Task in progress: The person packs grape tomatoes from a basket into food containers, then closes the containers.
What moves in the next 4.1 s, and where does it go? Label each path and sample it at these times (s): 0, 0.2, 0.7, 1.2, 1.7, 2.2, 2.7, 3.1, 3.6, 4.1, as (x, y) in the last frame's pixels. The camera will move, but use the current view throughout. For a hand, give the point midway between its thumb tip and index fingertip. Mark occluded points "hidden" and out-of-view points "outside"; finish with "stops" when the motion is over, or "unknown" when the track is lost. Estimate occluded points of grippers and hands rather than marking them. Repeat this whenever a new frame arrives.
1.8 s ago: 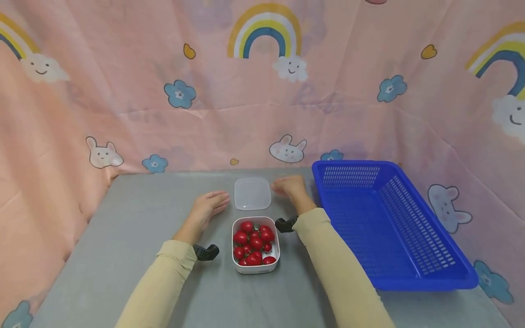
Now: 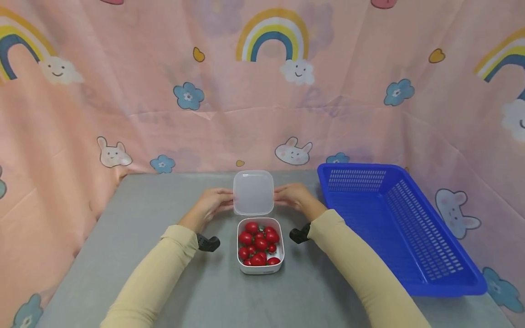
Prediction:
translucent square plastic lid: (253, 192) (254, 191) (258, 196) (258, 200) (264, 219) (262, 233) (260, 240) (260, 242) (260, 243) hidden
left hand: (243, 194) (244, 193) (247, 197) (247, 203) (250, 219) (249, 232) (247, 236) (247, 235) (247, 225) unknown
right hand: (280, 193) (282, 193) (288, 196) (291, 202) (292, 215) (291, 226) (290, 232) (289, 235) (285, 224) unknown

